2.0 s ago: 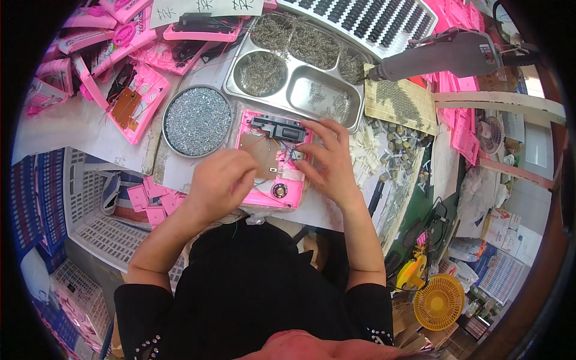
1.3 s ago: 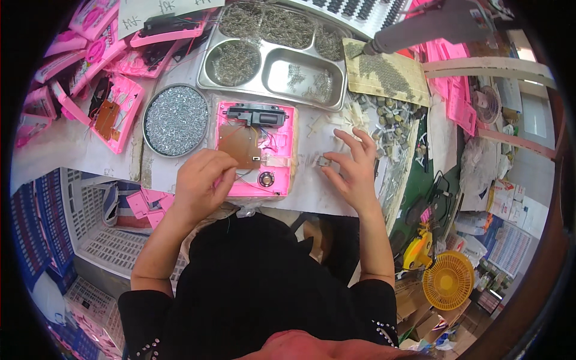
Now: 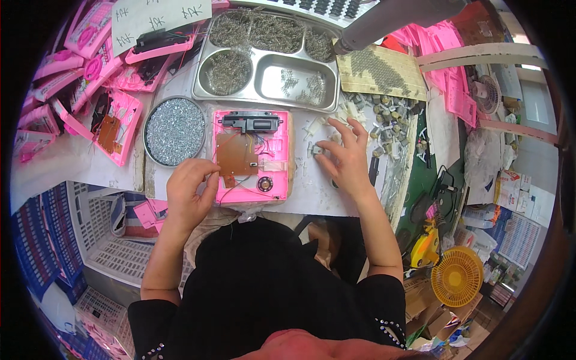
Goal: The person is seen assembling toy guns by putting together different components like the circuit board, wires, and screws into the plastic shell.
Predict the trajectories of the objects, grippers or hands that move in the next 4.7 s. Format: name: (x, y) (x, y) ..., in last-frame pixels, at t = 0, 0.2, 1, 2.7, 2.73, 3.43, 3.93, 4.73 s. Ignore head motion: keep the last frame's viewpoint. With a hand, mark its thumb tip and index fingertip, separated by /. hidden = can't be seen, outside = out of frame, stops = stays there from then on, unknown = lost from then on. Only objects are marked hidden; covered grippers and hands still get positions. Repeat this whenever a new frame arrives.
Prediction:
left hand: (214, 174)/(215, 169) (215, 172)/(216, 168) (206, 155)/(202, 150) (186, 156)/(183, 155) (186, 156)/(183, 155) (191, 159)/(188, 158) (196, 159)/(192, 158) (223, 184)/(209, 192)
right hand: (322, 157)/(322, 147) (322, 157)/(322, 147) (329, 157)/(329, 142) (336, 162)/(337, 146) (336, 162)/(337, 146) unknown

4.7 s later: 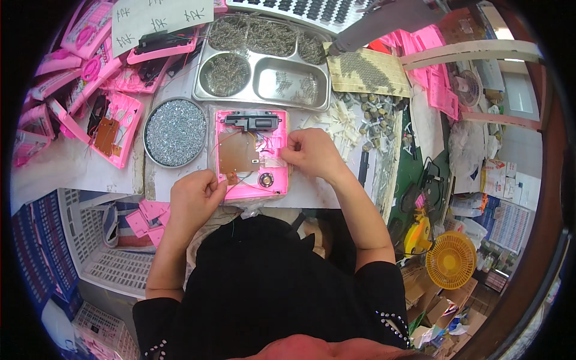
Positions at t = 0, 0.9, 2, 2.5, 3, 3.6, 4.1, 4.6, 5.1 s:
pink toy shell with circuit board: (252, 153) (252, 153) (252, 153) (252, 153) (252, 153) (254, 154) (250, 144) (370, 230) (403, 304)
small white plastic bracket: (275, 162) (272, 162) (275, 163) (311, 173) (315, 137) stops
small round speaker: (265, 180) (265, 180) (265, 180) (265, 180) (265, 180) (264, 181) (307, 157) (310, 160) (310, 160)
left hand: (224, 183)/(210, 191) (225, 181)/(216, 184) (261, 167)/(261, 161) (276, 187)/(274, 179) (237, 183)/(237, 177) (232, 138)/(227, 117) (226, 129)/(232, 95) (307, 193)/(340, 140) (298, 191)/(325, 165)
right hand: (284, 151)/(296, 154) (283, 169)/(283, 157) (282, 170)/(286, 159) (319, 180)/(318, 171) (286, 172)/(285, 158) (272, 188)/(271, 183) (304, 161)/(305, 148) (384, 248)/(390, 215) (410, 310)/(413, 305)

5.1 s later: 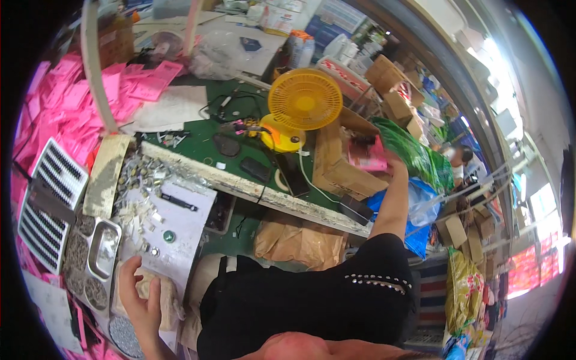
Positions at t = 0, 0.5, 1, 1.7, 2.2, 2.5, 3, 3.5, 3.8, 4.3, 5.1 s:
pink toy shell with circuit board: hidden hidden hidden hidden hidden hidden hidden hidden hidden (128, 282) (142, 295)
left hand: (154, 283)/(137, 260) (150, 301)/(138, 296) (153, 303)/(148, 305) (149, 301)/(143, 302) (166, 308)/(158, 306) (169, 316)/(160, 310) unknown
right hand: (378, 148)/(374, 142) (236, 152)/(229, 146) (153, 269)/(150, 271) (155, 271)/(150, 272) (171, 249)/(166, 248) (165, 249)/(160, 247) (161, 256)/(156, 254) (168, 254)/(163, 253) (148, 286)/(141, 284) (122, 258)/(117, 265) (144, 256)/(140, 254)

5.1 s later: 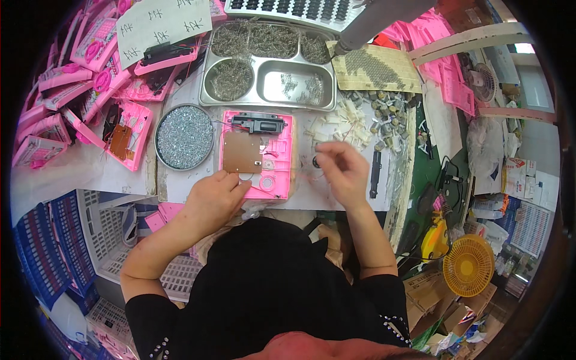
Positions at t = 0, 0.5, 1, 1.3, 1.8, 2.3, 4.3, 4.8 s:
small round speaker: (317, 162) (317, 162) (317, 162) (317, 162) (317, 161) (296, 175) hidden (272, 182)
left hand: (241, 201)/(248, 185) (257, 221)/(269, 211) (220, 196)/(217, 193) (231, 220)/(227, 217) (227, 203)/(226, 195) (229, 206)/(229, 197) (220, 189)/(218, 185) (222, 206)/(222, 198)
right hand: (317, 157)/(316, 148) (284, 209)/(287, 168) (242, 207)/(240, 186) (233, 206)/(231, 193) (321, 168)/(321, 157) (300, 184)/(301, 172) (276, 177)/(283, 170) (331, 161)/(330, 150)

